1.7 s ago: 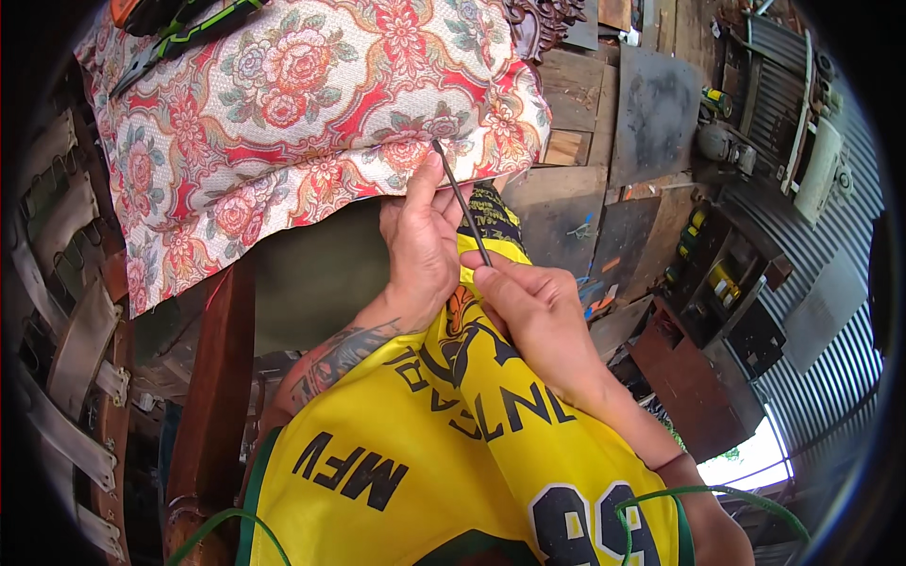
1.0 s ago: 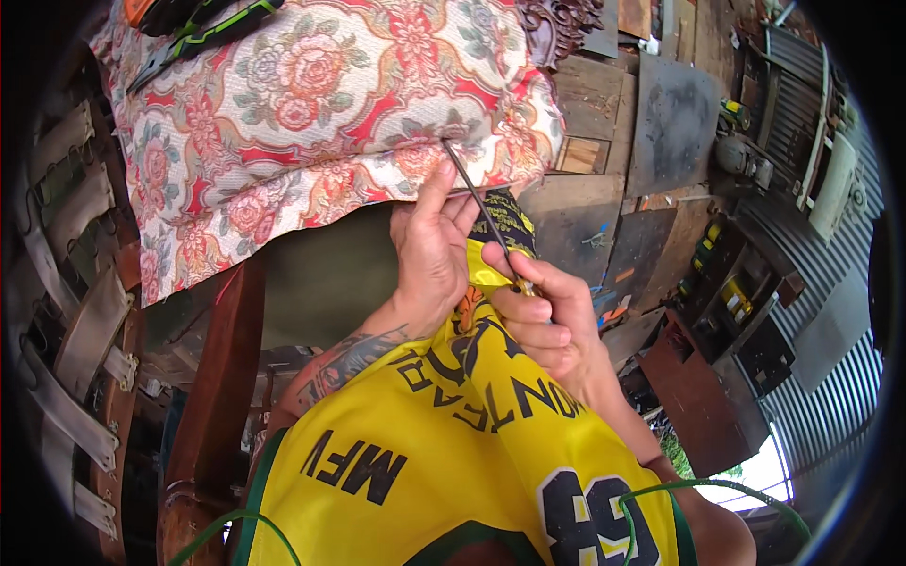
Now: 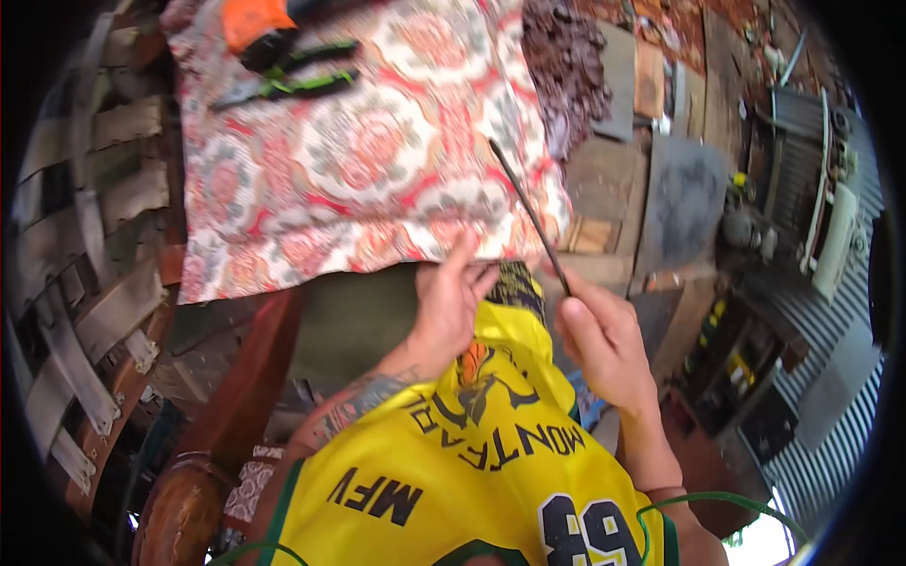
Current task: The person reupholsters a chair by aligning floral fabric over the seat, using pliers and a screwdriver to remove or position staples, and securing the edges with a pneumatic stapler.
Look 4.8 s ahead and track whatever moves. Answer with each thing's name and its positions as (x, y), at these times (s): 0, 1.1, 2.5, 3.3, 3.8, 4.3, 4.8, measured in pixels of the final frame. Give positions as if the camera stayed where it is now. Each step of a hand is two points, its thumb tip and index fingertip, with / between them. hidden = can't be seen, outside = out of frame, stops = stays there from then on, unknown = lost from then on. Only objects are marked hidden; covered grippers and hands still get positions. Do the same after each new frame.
yellow-handled screwdriver: (555, 263) (324, 109) stops
green and black pliers: (283, 81) (486, 167) (519, 298) (512, 288) (536, 273) (536, 267) (536, 296)
left hand: (463, 231)/(478, 226) (473, 236)/(469, 232) (476, 233)/(475, 234) (526, 258)/(539, 279) (533, 235)/(566, 245) (525, 224)/(563, 234) (495, 254)/(523, 279)
right hand: (557, 300)/(543, 268) (513, 197)/(502, 183) (517, 309)/(514, 325) (505, 322)/(510, 334) (557, 292)/(570, 279) (564, 285)/(579, 261) (539, 292)/(520, 314)

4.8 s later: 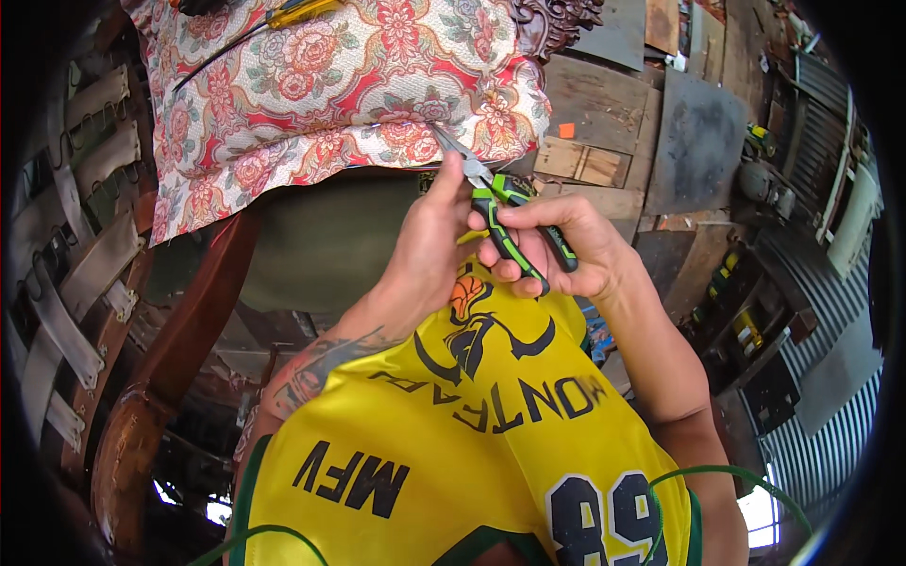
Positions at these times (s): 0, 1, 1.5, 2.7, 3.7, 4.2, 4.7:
green and black pliers: (498, 198) (579, 229) (551, 243) (506, 235) (462, 208) (461, 210) (474, 199)
left hand: (456, 155)/(498, 189) (424, 148)/(420, 143) (437, 154)/(464, 183) (397, 151)/(403, 172) (423, 141)/(431, 159) (432, 141)/(444, 160) (449, 140)/(490, 173)
right hand: (506, 196)/(484, 222) (552, 259)/(558, 263) (541, 269)/(537, 252) (502, 258)/(484, 265) (470, 206)/(434, 244) (462, 202)/(448, 239) (454, 223)/(463, 249)

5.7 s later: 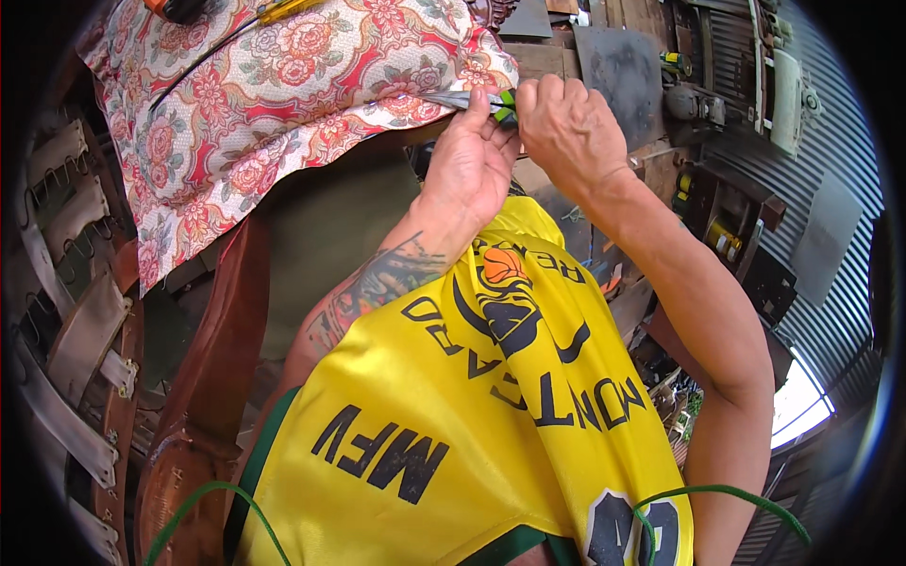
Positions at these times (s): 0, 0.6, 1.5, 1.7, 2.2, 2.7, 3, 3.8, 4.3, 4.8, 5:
green and black pliers: (500, 108) (508, 116) (501, 121) (496, 125) (668, 21) (572, 52) hidden hidden outside (232, 55) (229, 44)
left hand: (478, 88)/(501, 87) (468, 93)/(490, 96) (474, 98)/(514, 113) (434, 107)/(475, 131) (398, 114)/(395, 112) (399, 120)/(410, 133) (454, 125)/(445, 115) (445, 140)/(419, 92) (450, 141)/(434, 95) (452, 146)/(440, 105) (443, 149)/(435, 103)
right hand: (537, 112)/(543, 107) (515, 101)/(510, 135) (498, 142)/(513, 163) (493, 136)/(505, 160) (671, 63)/(696, 95) (565, 85)/(553, 57) outside outside unknown

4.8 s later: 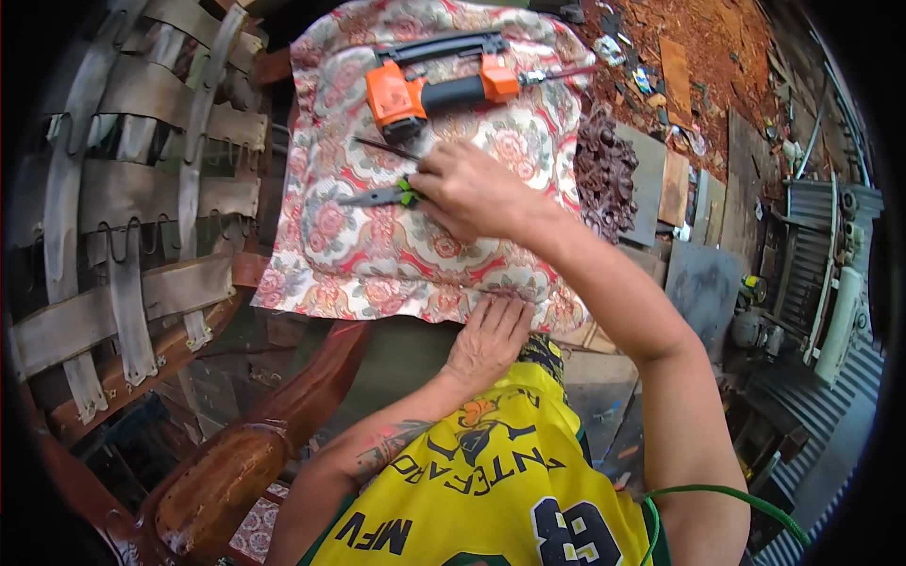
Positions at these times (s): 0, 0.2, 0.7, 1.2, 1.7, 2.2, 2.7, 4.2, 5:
orange pneumatic stapler: (436, 85) (436, 85) (581, 127) (719, 205) (656, 368) (602, 371) (576, 338) (554, 323) (615, 393)
left hand: (522, 336)/(527, 304) (515, 336)/(524, 302) (514, 338)/(530, 305) (511, 337)/(527, 300) (511, 336)/(524, 300) (509, 337)/(524, 301) (513, 351)/(521, 314) (505, 346)/(514, 326) (506, 339)/(519, 309)
right hand: (438, 204)/(419, 183) (443, 106)/(433, 88) (469, 87)/(458, 79) (717, 187)/(721, 182) (634, 402)/(640, 383) (574, 389)/(585, 375) (554, 352)/(557, 350) (532, 333)/(536, 342) (574, 412)/(581, 406)

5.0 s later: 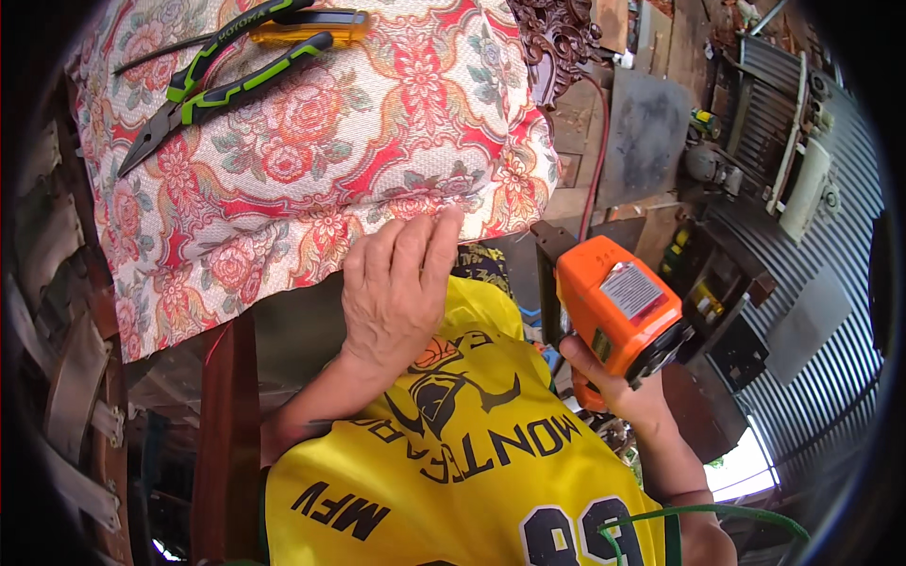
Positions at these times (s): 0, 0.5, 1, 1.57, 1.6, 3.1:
yellow-handled screwdriver: (243, 34) (243, 34) (243, 34) (243, 34) (243, 34) outside
orange pneumatic stapler: (612, 314) (614, 313) (613, 299) hidden hidden outside
left hand: (443, 257)/(452, 214) (422, 253)/(428, 203) (422, 253)/(422, 201) (414, 253)/(418, 206) (414, 253)/(420, 207) (451, 239)/(460, 193)
right hand: (561, 350)/(567, 330) (577, 346)/(577, 338) (575, 338)/(589, 307) outside outside (315, 3)/outside

